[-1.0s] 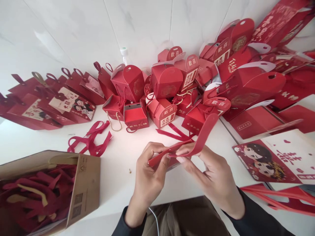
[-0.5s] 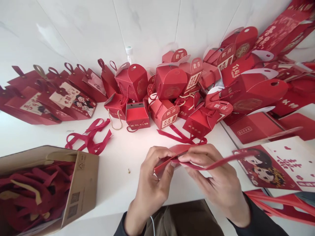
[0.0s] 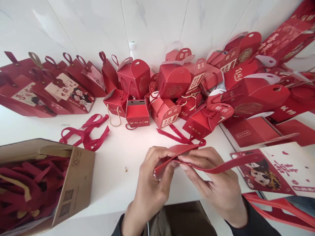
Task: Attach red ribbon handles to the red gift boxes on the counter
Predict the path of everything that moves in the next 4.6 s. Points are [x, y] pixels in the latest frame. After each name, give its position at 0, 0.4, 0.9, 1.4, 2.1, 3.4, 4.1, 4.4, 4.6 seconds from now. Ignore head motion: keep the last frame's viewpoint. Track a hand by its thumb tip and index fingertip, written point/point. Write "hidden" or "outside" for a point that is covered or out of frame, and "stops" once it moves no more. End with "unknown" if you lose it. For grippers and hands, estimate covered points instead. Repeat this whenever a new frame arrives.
plain red gift bag: [175, 157] [175, 158] [175, 160] [175, 164] [178, 163] stops
red handle strap: [224, 166] [223, 163] [225, 153] [214, 147] [193, 154] [200, 169] [199, 168] [197, 163] [197, 162]
left hand: [173, 160]/[176, 157] [173, 162]/[175, 158] [176, 166]/[179, 163] [182, 168]/[179, 166] [182, 170]/[180, 170] [181, 171]/[181, 168] [183, 171]/[181, 168] [183, 173]/[183, 171] [183, 175]/[182, 171]
right hand: [185, 162]/[179, 157] [186, 164]/[179, 161] [187, 160]/[184, 154] [188, 161]/[184, 158] [195, 145]/[187, 145] [189, 168]/[183, 161] [192, 167]/[184, 166] [189, 170]/[182, 164] [188, 169]/[183, 167]

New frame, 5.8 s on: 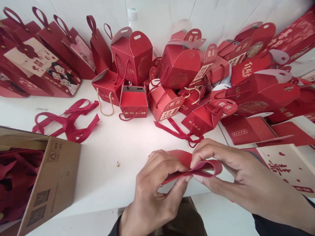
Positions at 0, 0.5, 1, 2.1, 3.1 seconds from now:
plain red gift bag: [182, 166] [179, 167] [184, 171] [188, 178] [202, 197]
red handle strap: [208, 168] [211, 178] [216, 190] [227, 215] outside
left hand: [187, 176]/[188, 174] [193, 178]/[194, 173] [191, 188]/[194, 181] [204, 206]/[205, 201] [212, 226]/[222, 232]

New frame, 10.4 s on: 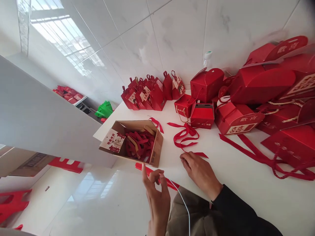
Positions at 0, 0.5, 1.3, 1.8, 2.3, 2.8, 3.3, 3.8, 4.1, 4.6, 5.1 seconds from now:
red handle strap with flower end: hidden hidden hidden [133, 145] [171, 156] [268, 182] [285, 181] [288, 187] [285, 193] [294, 201] [300, 211]
left hand: [160, 175]/[145, 163] [140, 167]/[139, 162] [141, 153]/[137, 154] [137, 148]/[135, 150] unknown
right hand: [184, 160]/[181, 160] [192, 160]/[189, 159] [191, 159]/[193, 163] [189, 161]/[188, 160] [188, 170]/[183, 164] [274, 196]/[261, 192] [293, 187]/[289, 182] [299, 191]/[298, 191] [296, 198]/[294, 199] [299, 210]/[296, 205] [310, 221]/[305, 216]

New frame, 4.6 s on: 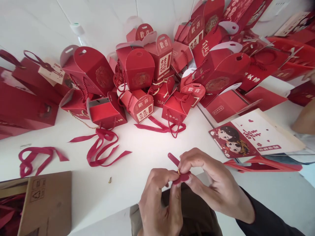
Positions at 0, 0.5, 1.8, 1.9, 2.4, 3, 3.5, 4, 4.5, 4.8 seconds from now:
red handle strap with flower end: [180, 170] [184, 177] [185, 178] [192, 169] [268, 174] [258, 162] [188, 157] [172, 161] [182, 159] [186, 159]
cream and red gift bag with cartoon couple: [246, 136] [246, 136] [246, 136] [246, 136] [246, 136] [232, 140] [169, 164] [167, 167] [167, 166] [166, 162]
left hand: [173, 177]/[178, 178] [177, 173]/[182, 174] [189, 169]/[184, 177] unknown
right hand: [184, 176]/[181, 175] [189, 180]/[186, 180] [187, 179]/[189, 178] [193, 174]/[191, 170] [275, 167]/[266, 169] [264, 146]/[248, 147] [194, 172]/[188, 173] [179, 163]/[173, 164] [175, 158]/[170, 161] [178, 159]/[175, 160]

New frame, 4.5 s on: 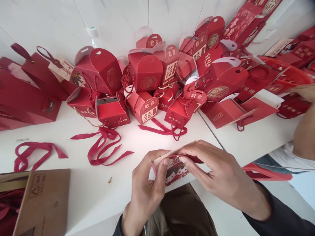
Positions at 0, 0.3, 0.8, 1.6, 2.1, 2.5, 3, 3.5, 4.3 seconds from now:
red handle strap with flower end: [190, 157] [193, 157] [187, 155] [189, 150] [188, 154] [189, 153] [191, 153] [190, 153] [194, 163]
left hand: [165, 160]/[169, 153] [168, 162]/[175, 155] [177, 160]/[178, 159] [179, 164]/[178, 162] [180, 165]/[179, 163] [180, 165]/[179, 164] [179, 165]/[179, 163] [181, 166]/[181, 163] [181, 169]/[180, 165]
right hand: [182, 157]/[177, 159] [185, 157]/[182, 158] [200, 152]/[181, 152] [181, 146]/[170, 139] [172, 154]/[163, 149] [172, 154]/[165, 152] [174, 156]/[170, 156] [182, 153]/[176, 158] [188, 166]/[175, 157]

